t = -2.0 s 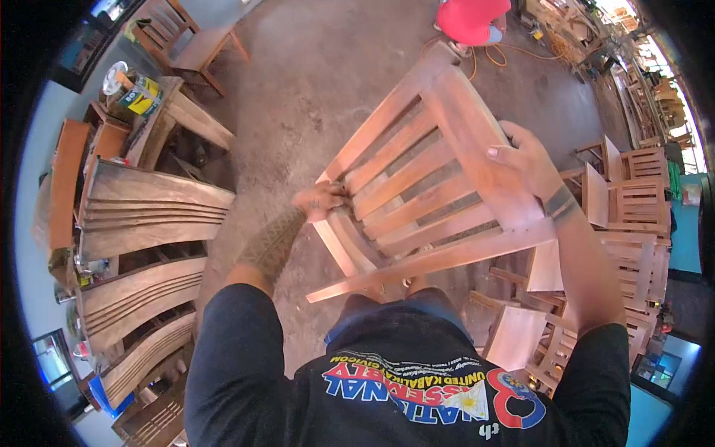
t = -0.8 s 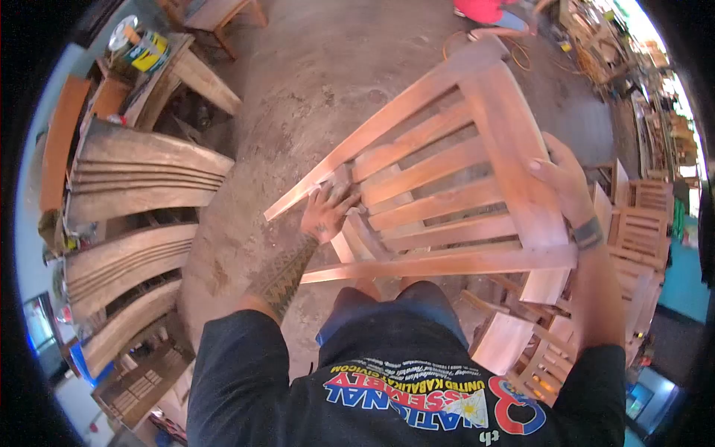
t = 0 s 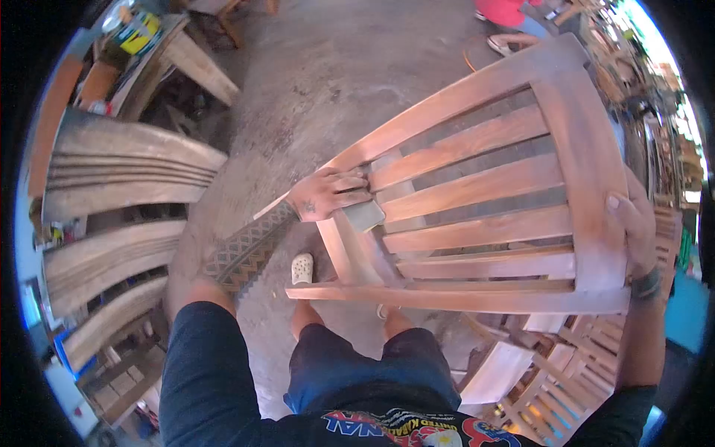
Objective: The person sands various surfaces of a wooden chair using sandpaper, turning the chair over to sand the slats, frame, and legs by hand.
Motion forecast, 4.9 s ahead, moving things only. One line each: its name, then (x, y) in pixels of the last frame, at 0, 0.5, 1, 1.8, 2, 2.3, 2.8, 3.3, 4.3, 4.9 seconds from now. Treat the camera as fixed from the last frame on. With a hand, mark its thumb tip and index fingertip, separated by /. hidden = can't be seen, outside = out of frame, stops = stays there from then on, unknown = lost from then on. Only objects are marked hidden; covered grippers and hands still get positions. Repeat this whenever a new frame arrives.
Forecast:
slat-back wooden chair: (447, 199) (439, 210) (434, 212) (434, 211) (431, 212) (429, 217) (436, 245) (432, 253) (441, 253) (438, 247)
folded gray sandpaper: (362, 210) (357, 202) (361, 215) (360, 204) (357, 187) (379, 285) (377, 271) (380, 281) (387, 271) (386, 284)
left hand: (340, 207)/(368, 194) (344, 189)/(371, 189) (345, 207)/(373, 200) (340, 197)/(369, 187) (343, 202)/(370, 184) (360, 278)/(386, 270) (370, 255)/(393, 252) (380, 278)/(398, 274) (377, 277)/(398, 277) (378, 275)/(401, 272)
right hand: (613, 196)/(601, 163) (596, 178)/(611, 178) (599, 172)/(612, 174) (599, 175)/(614, 174) (596, 177)/(613, 171) (600, 175)/(615, 176) (591, 188)/(609, 188) (594, 193)/(617, 192) (597, 191)/(627, 194) (602, 185)/(629, 202)

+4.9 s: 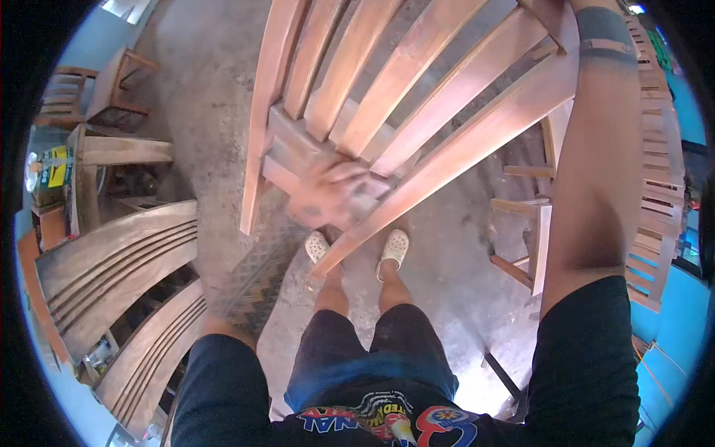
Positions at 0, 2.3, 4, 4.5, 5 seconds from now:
slat-back wooden chair: (371, 110) (355, 146) (313, 156) (325, 180) (313, 177)
folded gray sandpaper: (363, 196) (291, 271) (320, 283) (274, 216) (262, 192)
left hand: (349, 192)/(368, 172) (293, 256)/(293, 252) (271, 76)/(273, 71) (266, 88)/(271, 72) (268, 84)/(273, 54)
right hand: outside outside (317, 298)/(332, 279) (271, 214)/(275, 212) (259, 198)/(268, 185)

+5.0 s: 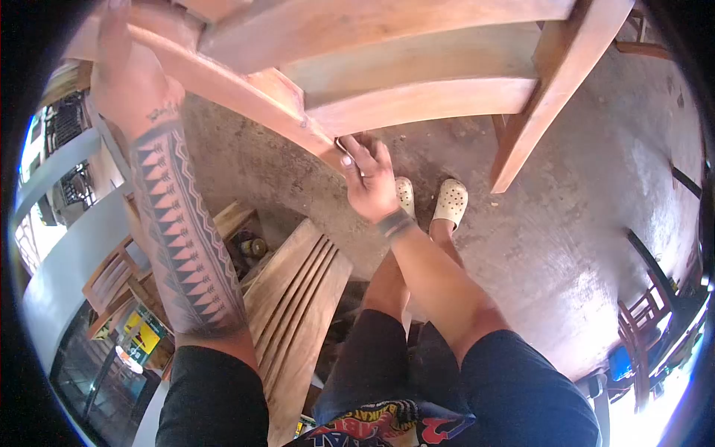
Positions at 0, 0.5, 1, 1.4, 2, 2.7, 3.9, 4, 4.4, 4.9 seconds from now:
slat-back wooden chair: (385, 50) (365, 40) (371, 31) (383, 44) (395, 40) (390, 53) (390, 40) (389, 42) (393, 34) outside
folded gray sandpaper: (344, 149) (335, 133) (316, 117) (340, 129) (384, 190) (374, 176) (390, 175) (389, 176) (347, 131) (395, 170)
right hand: (348, 159)/(343, 133) (333, 148)/(331, 122) (316, 129)/(313, 103) (341, 137)/(339, 115) (379, 183)/(382, 169) (370, 183)/(376, 166) (400, 189)/(390, 165) (394, 187)/(389, 165) (345, 115)/(348, 114) (392, 171)/(379, 155)

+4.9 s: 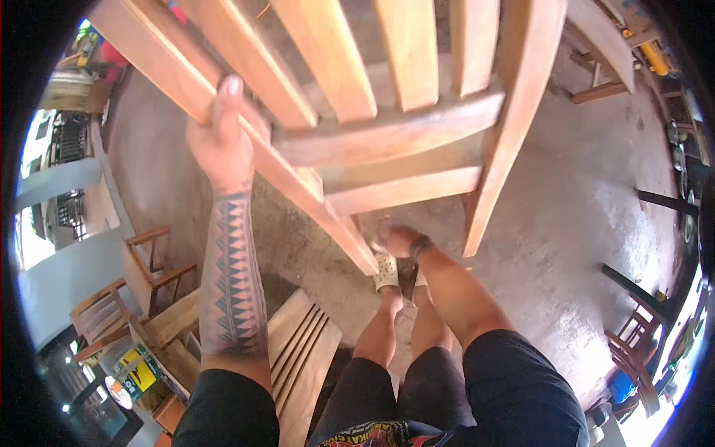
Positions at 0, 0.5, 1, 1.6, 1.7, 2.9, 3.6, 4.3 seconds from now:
slat-back wooden chair: (374, 112) (330, 70) hidden hidden hidden hidden hidden hidden
folded gray sandpaper: (382, 242) (524, 340) hidden hidden hidden hidden hidden hidden
left hand: (229, 84)/(229, 79) (68, 100)/(97, 86) unknown
right hand: (380, 243)/(369, 230) (524, 349)/(519, 336) unknown

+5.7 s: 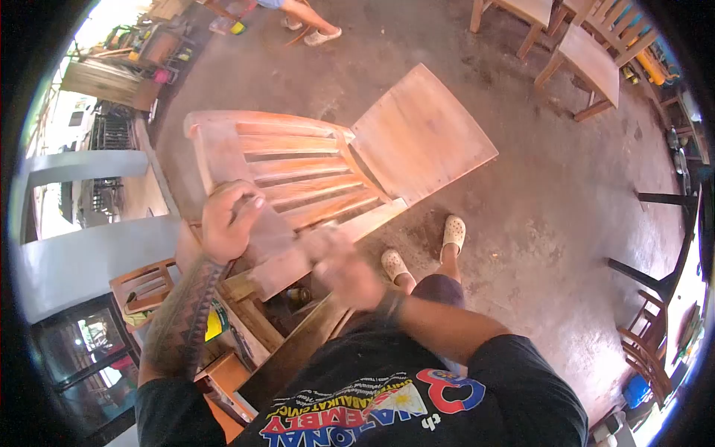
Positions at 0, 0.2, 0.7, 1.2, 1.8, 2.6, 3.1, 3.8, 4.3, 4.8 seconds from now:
slat-back wooden chair: (330, 170) (339, 162) (339, 164) (329, 153) (318, 148) (321, 137) (326, 137) (322, 139) (311, 138) (307, 136)
folded gray sandpaper: (317, 240) (348, 222) (376, 215) (393, 210) (393, 201) (393, 202) (392, 197) (395, 207) (349, 228) (328, 248)
left hand: (259, 201)/(257, 197) (257, 205)/(254, 203) (255, 212)/(252, 207) (255, 215)/(252, 209) (257, 215)/(252, 207) (267, 204)/(255, 201) stops
right hand: (324, 266)/(313, 241) (354, 250)/(342, 227) (374, 227)/(372, 212) (390, 212)/(387, 206) (393, 201)/(392, 202) (395, 206)/(391, 210) (391, 200)/(389, 203) (400, 217)/(397, 211) (353, 240)/(342, 233) (340, 251)/(321, 248)

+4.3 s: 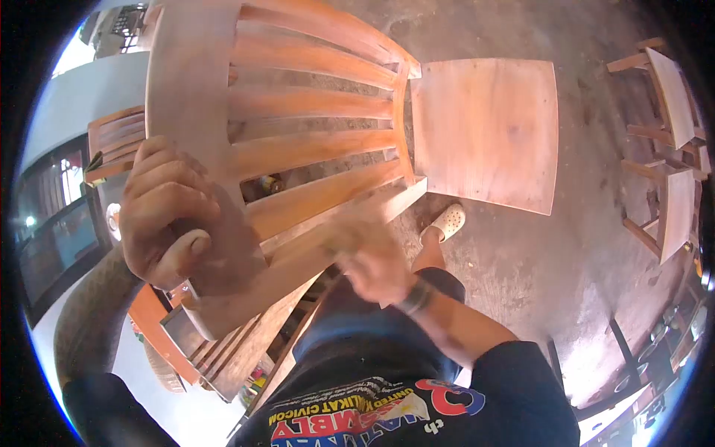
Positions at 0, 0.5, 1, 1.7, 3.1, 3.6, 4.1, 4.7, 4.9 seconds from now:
slat-back wooden chair: (352, 110) (344, 106) (332, 105) (274, 121) (309, 110) (328, 112) (327, 101) (267, 100) (252, 108)
folded gray sandpaper: (341, 240) (300, 267) (366, 231) (339, 228) (345, 168) (299, 197) (386, 187) (344, 183) (199, 249)
left hand: (203, 247)/(196, 212) (207, 242)/(202, 214) (203, 241)/(202, 214) (192, 233)/(192, 216) (193, 234)/(191, 208) (195, 230)/(193, 212) (189, 234)/(191, 210) (150, 234)/(185, 186) (136, 243)/(181, 184)
right hand: (339, 259)/(328, 244) (312, 279)/(291, 262) (359, 263)/(358, 246) (330, 240)/(322, 223) (328, 205)/(353, 159) (300, 236)/(323, 179) (379, 199)/(396, 179) (346, 200)/(342, 176) (222, 280)/(189, 248)

